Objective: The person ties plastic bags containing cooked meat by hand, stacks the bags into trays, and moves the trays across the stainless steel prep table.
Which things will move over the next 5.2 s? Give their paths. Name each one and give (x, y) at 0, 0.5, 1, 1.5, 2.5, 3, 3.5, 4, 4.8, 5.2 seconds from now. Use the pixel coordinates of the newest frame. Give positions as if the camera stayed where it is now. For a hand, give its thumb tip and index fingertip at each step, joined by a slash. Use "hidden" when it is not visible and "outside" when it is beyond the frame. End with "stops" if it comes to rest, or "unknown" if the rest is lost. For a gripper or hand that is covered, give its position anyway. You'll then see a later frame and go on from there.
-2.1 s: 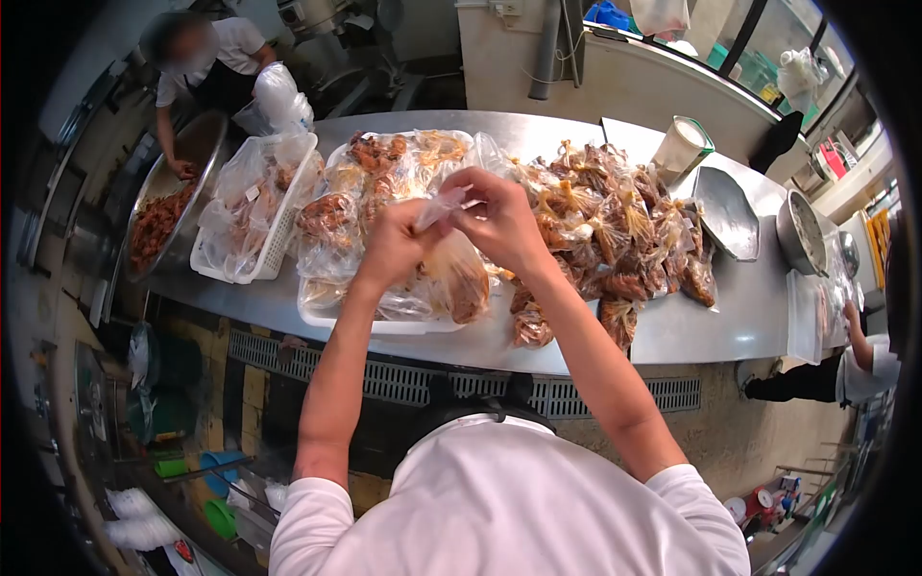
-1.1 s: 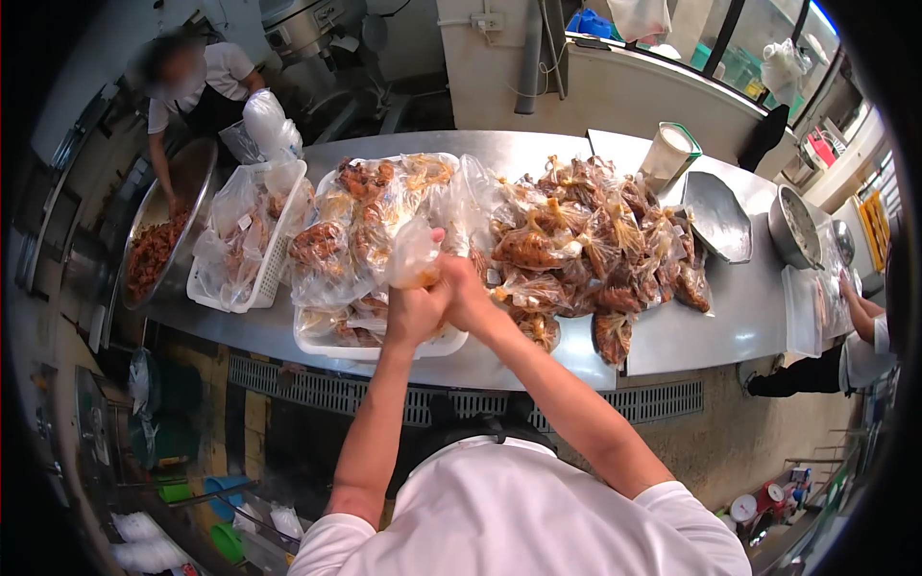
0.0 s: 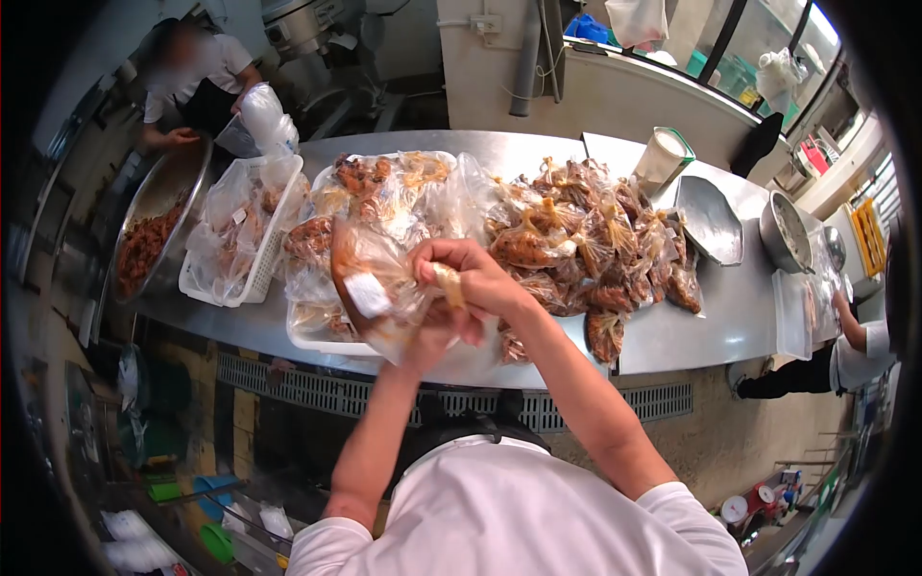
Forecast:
clear plastic bag of cooked meat: (380, 288) (433, 281) (473, 293) (596, 185) hidden hidden hidden hidden hidden hidden
clear plastic bag of cooked meat: hidden hidden hidden hidden (385, 306) (410, 303) (405, 285) (475, 259) (430, 282) (399, 286)
left hand: (456, 311)/(480, 318) (436, 283)/(425, 260) (465, 292)/(463, 282) (444, 270)/(440, 267) (354, 266)/(356, 262) (391, 319)/(382, 291) (396, 273)/(393, 260) (443, 287)/(416, 246) (422, 295)/(406, 272) (473, 324)/(484, 335)
right hand: (421, 267)/(425, 281) (432, 265)/(435, 260) (465, 294)/(473, 277) (609, 189)/(623, 174) (401, 280)/(408, 271) (417, 254)/(424, 257) (421, 259)/(435, 227) (451, 252)/(436, 254) (426, 301)/(438, 288) (423, 278)/(425, 280)

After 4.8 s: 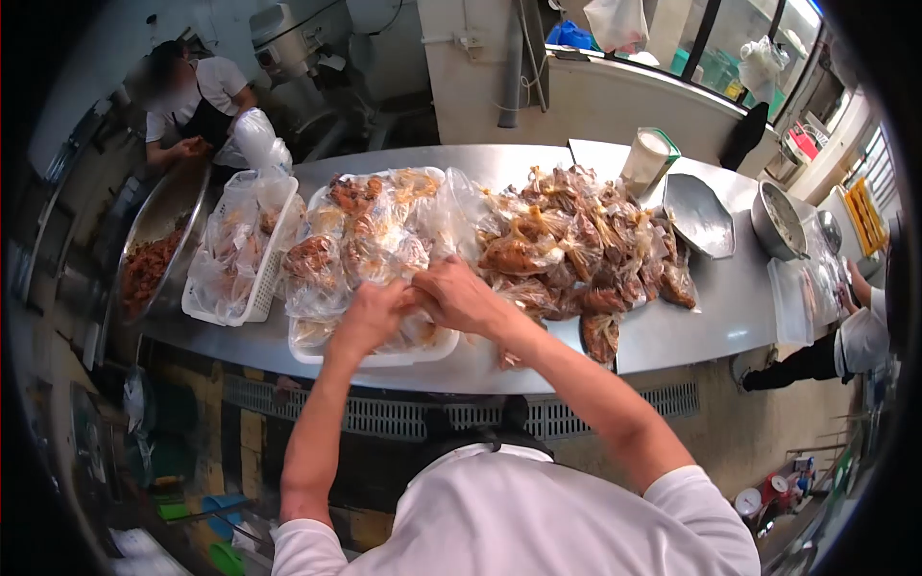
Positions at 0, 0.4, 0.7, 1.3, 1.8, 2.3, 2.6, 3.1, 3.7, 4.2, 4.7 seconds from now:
clear plastic bag of cooked meat: (422, 292) (391, 296) (437, 322) (438, 313) (501, 304) (585, 229) hidden hidden hidden hidden hidden
clear plastic bag of cooked meat: hidden hidden (388, 257) (388, 257) (388, 257) (388, 257) (368, 256) (400, 330) (453, 266) (422, 326) (438, 282)
left hand: (415, 305)/(399, 283) (463, 329)/(475, 339) (423, 297)/(418, 277) (429, 301)/(426, 293) (509, 316)/(501, 311) (382, 287)/(378, 267) (340, 231)/(340, 226) (396, 296)/(397, 288) (438, 306)/(396, 255) (303, 239)/(324, 253) (419, 301)/(414, 308)
right hand: (419, 310)/(430, 298) (414, 287)/(415, 290) (430, 286)/(431, 286) (442, 308)/(438, 300) (482, 310)/(488, 298) (576, 230)/(588, 206) (432, 270)/(432, 220) (389, 259)/(387, 257) (437, 255)/(424, 252) (405, 317)/(407, 321) (447, 271)/(447, 267)

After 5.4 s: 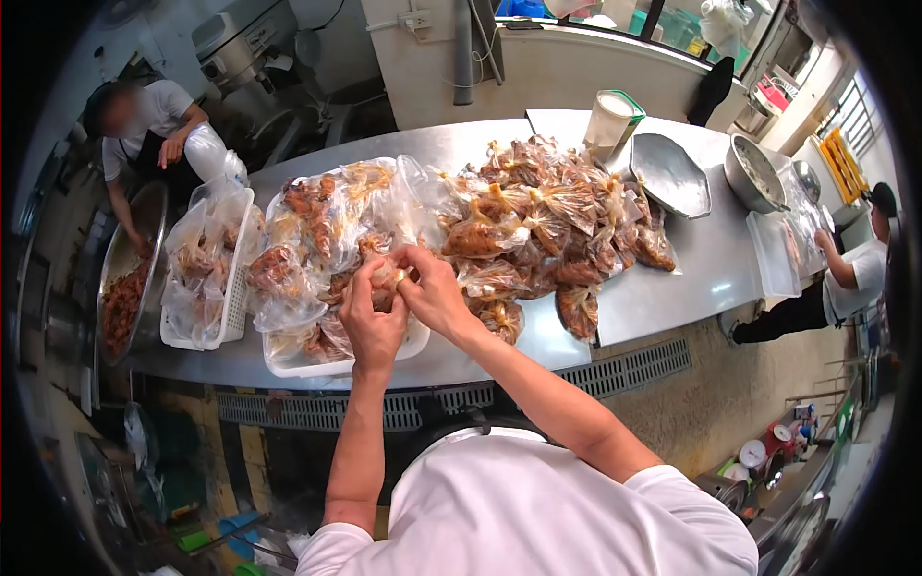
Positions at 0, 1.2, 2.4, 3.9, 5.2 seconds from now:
clear plastic bag of cooked meat: (389, 285) (520, 175) hidden hidden hidden
clear plastic bag of cooked meat: (413, 209) (413, 209) (354, 265) (375, 306) (389, 326)
left hand: (394, 288)/(380, 258) (332, 285)/(326, 264) (320, 212)/(311, 200) (368, 316)/(359, 308) (390, 308)/(382, 295)
right hand: (405, 272)/(398, 265) (518, 190)/(511, 185) (379, 203)/(371, 190) (390, 305)/(383, 298) (389, 303)/(394, 287)

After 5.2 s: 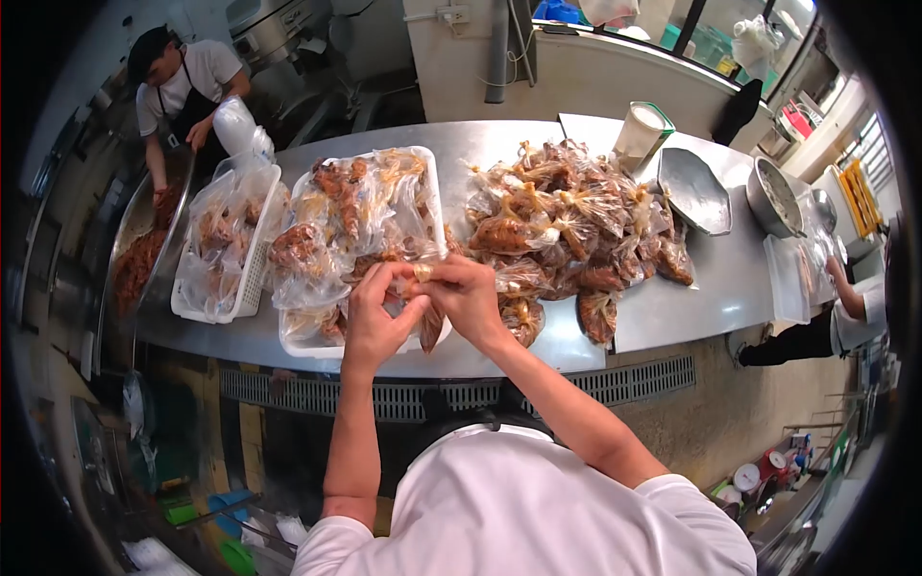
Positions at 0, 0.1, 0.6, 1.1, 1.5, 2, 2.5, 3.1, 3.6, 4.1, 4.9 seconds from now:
clear plastic bag of cooked meat: (428, 310) (433, 310) (540, 184) hidden hidden hidden hidden hidden hidden hidden hidden
clear plastic bag of cooked meat: hidden hidden (414, 299) (422, 309) (424, 307) (407, 302) (425, 271) (410, 317) (409, 261) (410, 279) (450, 287)
left hand: (422, 293)/(416, 280) (434, 293)/(426, 288) (330, 270)/(321, 262) (432, 289)/(441, 273) (408, 309)/(418, 284) (389, 275)/(396, 267) (408, 278)/(375, 228) (279, 242)/(303, 247) (388, 295)/(405, 299) (418, 284)/(408, 244) (453, 277)/(447, 280)
right hand: (420, 289)/(426, 274) (434, 304)/(440, 291) (561, 171)/(556, 160) (470, 281)/(444, 252) (452, 287)/(442, 276) (387, 256)/(387, 241) (426, 237)/(411, 238) (389, 303)/(394, 303) (408, 261)/(406, 258) (425, 264)/(414, 252) (438, 281)/(441, 269)

